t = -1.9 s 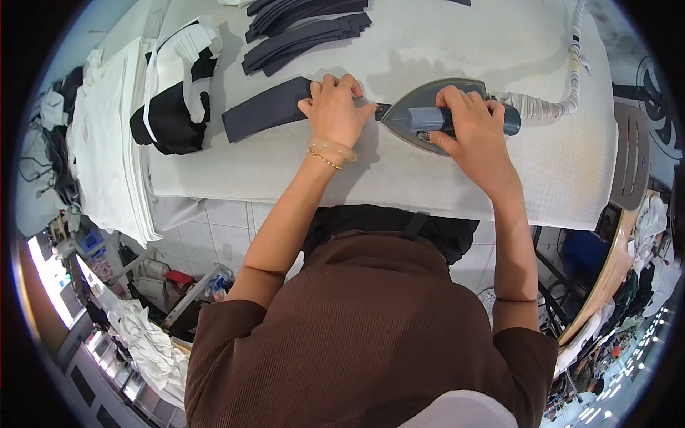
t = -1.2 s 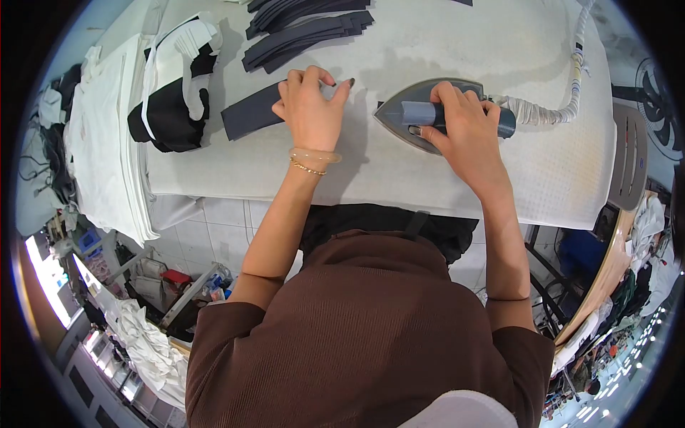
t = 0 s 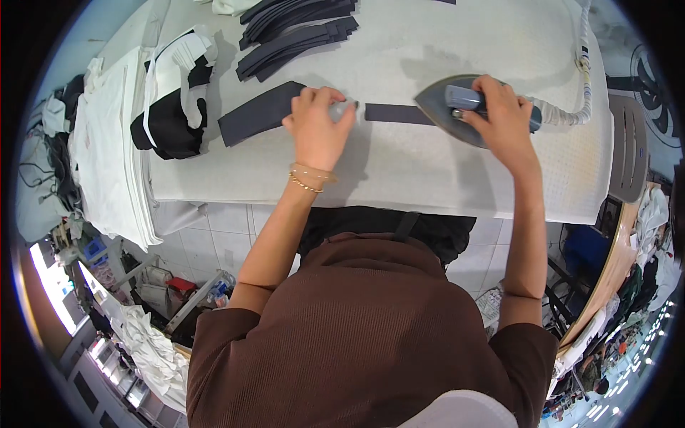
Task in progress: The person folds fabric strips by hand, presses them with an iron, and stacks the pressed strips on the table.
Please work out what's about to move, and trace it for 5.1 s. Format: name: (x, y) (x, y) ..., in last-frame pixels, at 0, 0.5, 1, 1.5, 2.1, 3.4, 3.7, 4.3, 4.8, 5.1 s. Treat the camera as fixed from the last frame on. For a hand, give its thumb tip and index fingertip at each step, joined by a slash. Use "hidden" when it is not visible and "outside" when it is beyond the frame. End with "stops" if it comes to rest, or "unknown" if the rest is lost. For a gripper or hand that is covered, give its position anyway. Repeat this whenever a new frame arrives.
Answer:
gray steam iron: (471, 109) (524, 107) stops
dark gray fabric strip: (407, 114) (415, 115) (393, 65) outside outside outside outside outside hidden hidden
dark gray fabric strip: (262, 112) (262, 112) (262, 112) (262, 112) (254, 113) (255, 114) (256, 113) (382, 107) (411, 109) (410, 108)
left hand: (350, 110)/(339, 103) (378, 122)/(374, 105) (358, 63)/(354, 51) (314, 16)/(308, 6) (286, 115)/(284, 112) (286, 115)/(283, 111) (274, 111)/(271, 109) (366, 127)/(370, 115) (389, 115)/(390, 110) (389, 107)/(388, 102)
right hand: (466, 113)/(475, 90) (522, 74)/(529, 60) (432, 73)/(433, 70) (448, 10)/(454, 2) (395, 113)/(391, 106) (394, 114)/(391, 104) (334, 90)/(338, 94) (428, 117)/(432, 128) (441, 130)/(444, 114) (450, 119)/(452, 119)

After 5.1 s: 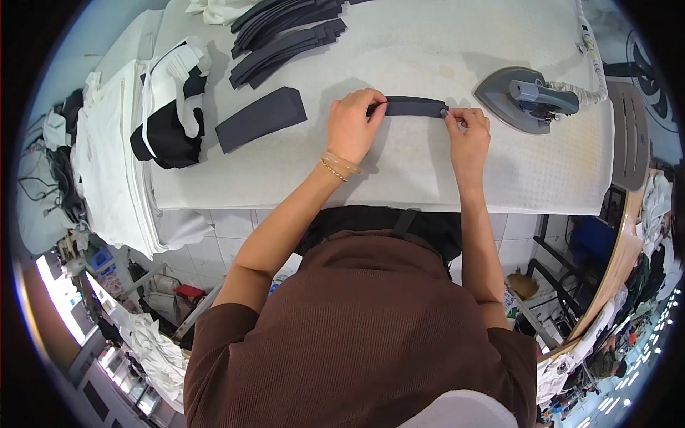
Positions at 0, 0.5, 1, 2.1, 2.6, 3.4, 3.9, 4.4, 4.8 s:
gray steam iron: (521, 100) (521, 100) (521, 100) (521, 100) (521, 100) (493, 107) (494, 106) (483, 109) (480, 110)
left hand: (382, 106)/(381, 101) (380, 99)/(375, 94) (427, 142)/(438, 115) (437, 152)/(429, 112) (438, 152)/(436, 115) (432, 154)/(431, 115) (431, 151)/(435, 117) (427, 153)/(430, 123) (421, 151)/(418, 130)
right hand: (445, 115)/(447, 115) (441, 112)/(446, 116) (441, 112)/(447, 116) (442, 114)/(447, 116) (562, 109)/(555, 82) (518, 117)/(512, 93) (525, 118)/(517, 93) (505, 122)/(496, 97) (483, 123)/(489, 103)

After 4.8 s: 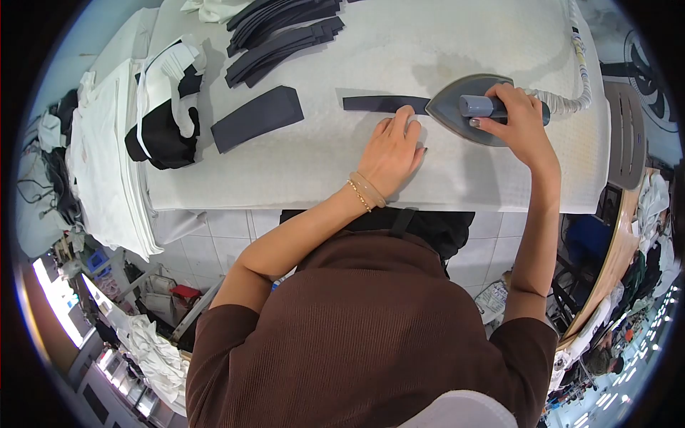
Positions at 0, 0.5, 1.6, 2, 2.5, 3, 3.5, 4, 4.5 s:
gray steam iron: (477, 109) (475, 109) (475, 110) (474, 110) (475, 110) (474, 110) (459, 110) (431, 106) (410, 104)
dark gray fabric strip: (392, 104) (392, 102) (383, 103) (381, 104) (380, 104) (379, 103) (378, 104) (364, 105) (354, 106)
left hand: (418, 150)/(415, 130) (413, 141)/(410, 121) (351, 102)/(343, 103) (347, 104)/(341, 105) (347, 104)/(339, 104) (343, 105)/(328, 95) (343, 105)/(328, 97) (343, 106)/(327, 95) (341, 104)/(325, 90)
right hand: (481, 123)/(487, 103) (479, 122)/(484, 98) (477, 123)/(483, 101) (477, 123)/(483, 101) (478, 122)/(482, 100) (476, 121)/(481, 101) (458, 122)/(467, 102) (424, 116)/(436, 95) (397, 121)/(410, 98)

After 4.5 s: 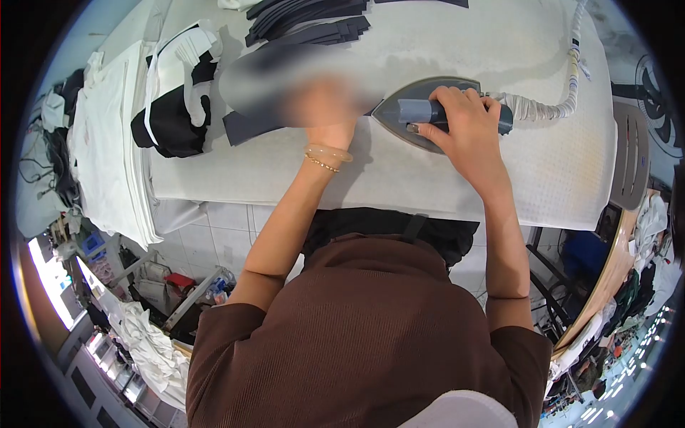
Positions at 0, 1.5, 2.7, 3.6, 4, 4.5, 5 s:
gray steam iron: (432, 113) (415, 106) (536, 128) stops
dark gray fabric strip: (372, 108) hidden (412, 109) (400, 106) (421, 11) outside outside
left hand: (360, 105)/(346, 90) (293, 95)/(278, 93) (375, 113)/(370, 99) (357, 102)/(360, 98) (383, 9)/(380, 5) (256, 99)/(253, 90) (281, 134)/(277, 116)
right hand: (419, 129)/(435, 108) (378, 108)/(399, 89) (532, 99)/(537, 88) (440, 107)/(438, 105) (458, 9)/(459, 8) unknown

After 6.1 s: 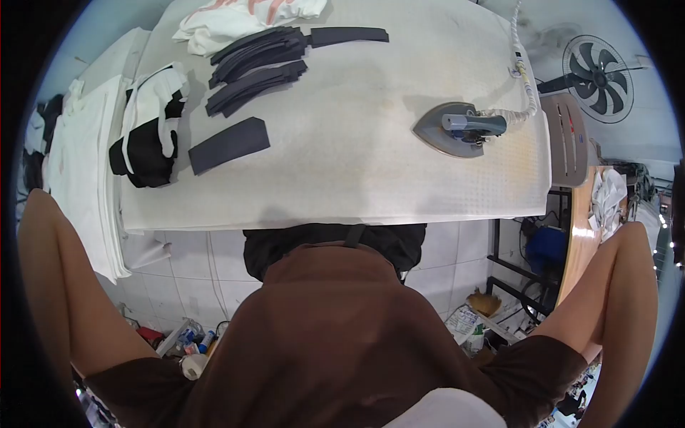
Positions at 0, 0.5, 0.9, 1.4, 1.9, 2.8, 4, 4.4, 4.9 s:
dark gray fabric strip: (229, 144) (229, 144) (229, 144) (229, 144) (229, 144) (229, 144) (281, 130) (333, 139) (335, 138)

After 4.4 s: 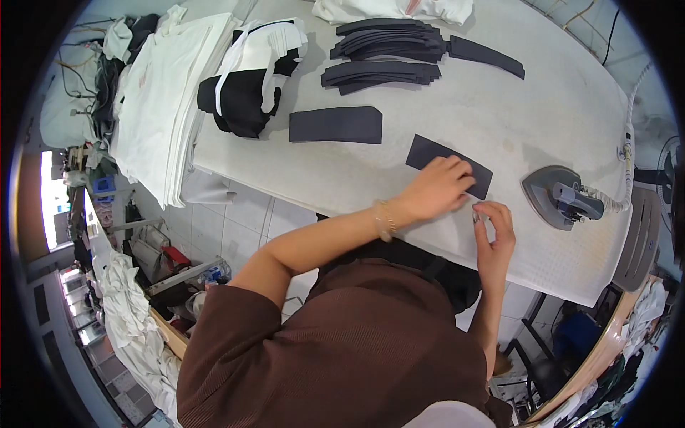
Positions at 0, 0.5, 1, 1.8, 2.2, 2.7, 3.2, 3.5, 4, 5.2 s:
left hand: (462, 198)/(470, 184) (437, 183)/(450, 166) (422, 155)/(425, 149) (418, 170)/(417, 165) (418, 165)/(415, 159) (418, 165)/(411, 159) (416, 160)/(409, 155) (417, 157)/(411, 152) (468, 213)/(481, 183) (474, 221)/(484, 189)
right hand: (476, 222)/(474, 210) (457, 189)/(459, 169) (485, 196)/(488, 179) (486, 200)/(489, 193) (484, 193)/(489, 190) (487, 189)/(492, 190) (487, 184)/(492, 190) (487, 184)/(492, 192) (487, 184)/(493, 191) (580, 215)/(584, 199)

